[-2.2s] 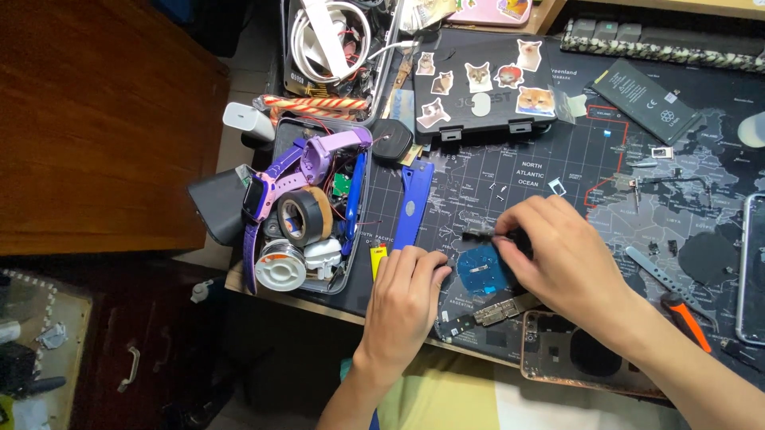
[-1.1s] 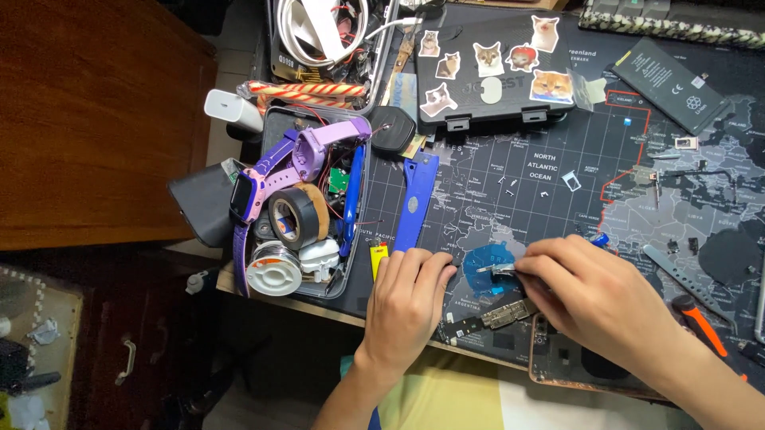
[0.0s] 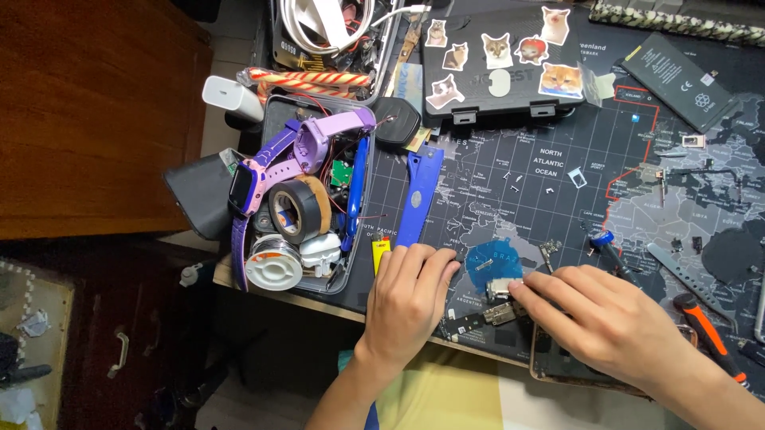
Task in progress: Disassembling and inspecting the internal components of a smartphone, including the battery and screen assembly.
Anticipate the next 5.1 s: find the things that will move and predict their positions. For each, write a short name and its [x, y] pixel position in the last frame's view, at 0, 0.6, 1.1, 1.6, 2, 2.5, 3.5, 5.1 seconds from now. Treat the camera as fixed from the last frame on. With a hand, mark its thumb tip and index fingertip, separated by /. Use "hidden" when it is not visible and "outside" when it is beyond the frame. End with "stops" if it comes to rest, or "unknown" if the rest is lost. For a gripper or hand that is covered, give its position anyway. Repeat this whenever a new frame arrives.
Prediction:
small black and silver phone component: [502, 288] [489, 257] [498, 258] [496, 271] [479, 293] [480, 301] [570, 211] [554, 224]
left hand: [455, 261]/[451, 255] [455, 262]/[451, 255] [457, 263]/[452, 256] [476, 272]/[472, 266] [490, 306]/[480, 283] [491, 308]/[480, 306] [509, 225]/[504, 218] [513, 179]/[505, 184]
right hand: [539, 302]/[517, 284] [506, 271]/[506, 256] [518, 268]/[511, 262] [521, 277]/[501, 255] [503, 303]/[497, 286] [508, 319]/[503, 304] [595, 225]/[583, 203] [629, 198]/[617, 179]

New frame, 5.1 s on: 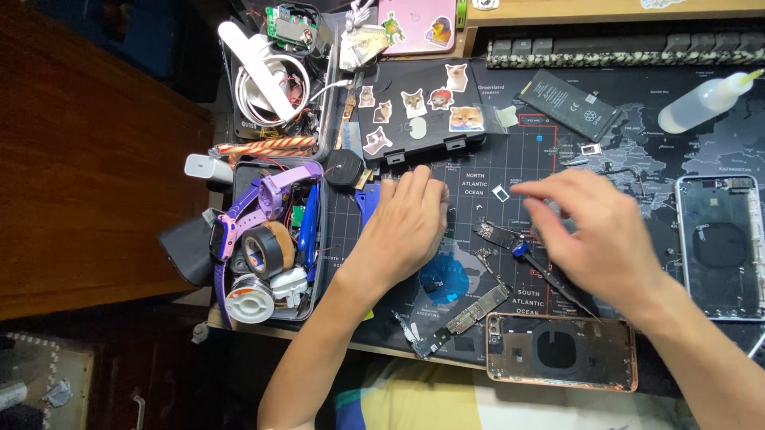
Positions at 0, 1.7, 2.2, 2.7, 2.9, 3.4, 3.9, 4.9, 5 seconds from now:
right hand: [531, 204]/[519, 189] outside outside outside outside outside outside outside outside

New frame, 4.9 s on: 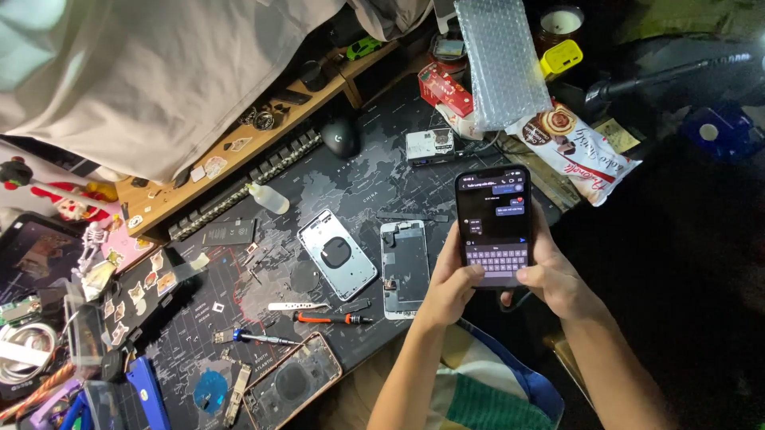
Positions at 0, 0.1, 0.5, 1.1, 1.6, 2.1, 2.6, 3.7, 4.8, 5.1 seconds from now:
left hand: [479, 265]/[472, 204] [480, 268]/[472, 207] [480, 272]/[465, 207] [472, 263]/[480, 217] [472, 272]/[470, 209] [503, 290]/[486, 210] [481, 259]/[478, 218] [483, 292]/[478, 217] [506, 294]/[492, 221] [503, 294]/[487, 220]
right hand: [518, 276]/[515, 190] [516, 276]/[512, 192] [501, 281]/[511, 194] [503, 265]/[505, 198] [507, 275]/[509, 196] [496, 265]/[508, 197] [496, 270]/[514, 187] [520, 266]/[529, 175] [498, 273]/[527, 185] [498, 271]/[522, 184]

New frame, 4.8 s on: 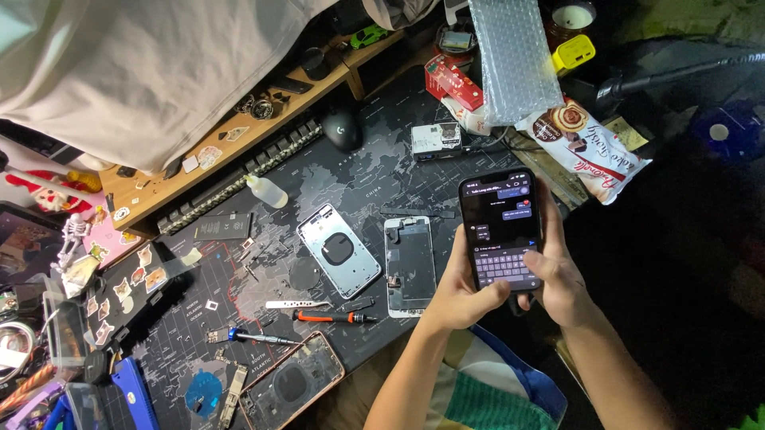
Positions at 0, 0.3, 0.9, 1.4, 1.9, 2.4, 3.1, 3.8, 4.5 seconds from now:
left hand: [521, 293]/[507, 217] [518, 292]/[502, 216] [491, 274]/[485, 213] [488, 273]/[481, 215] [491, 272]/[486, 216] [480, 265]/[483, 215] [482, 272]/[481, 214] [501, 279]/[490, 214] [494, 274]/[487, 217]
right hand: [512, 270]/[544, 180] [513, 269]/[539, 180] [520, 264]/[539, 178] [525, 262]/[537, 179] [516, 265]/[539, 181] [512, 278]/[539, 181] [519, 283]/[539, 183] [520, 282]/[537, 183] [512, 276]/[537, 182]

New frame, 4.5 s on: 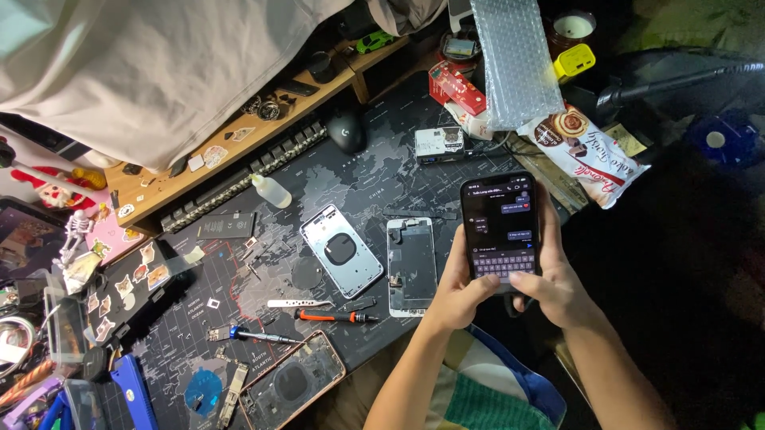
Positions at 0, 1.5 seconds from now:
left hand: [496, 275]/[489, 218] [502, 273]/[468, 206]
right hand: [514, 276]/[539, 184] [544, 240]/[531, 192]

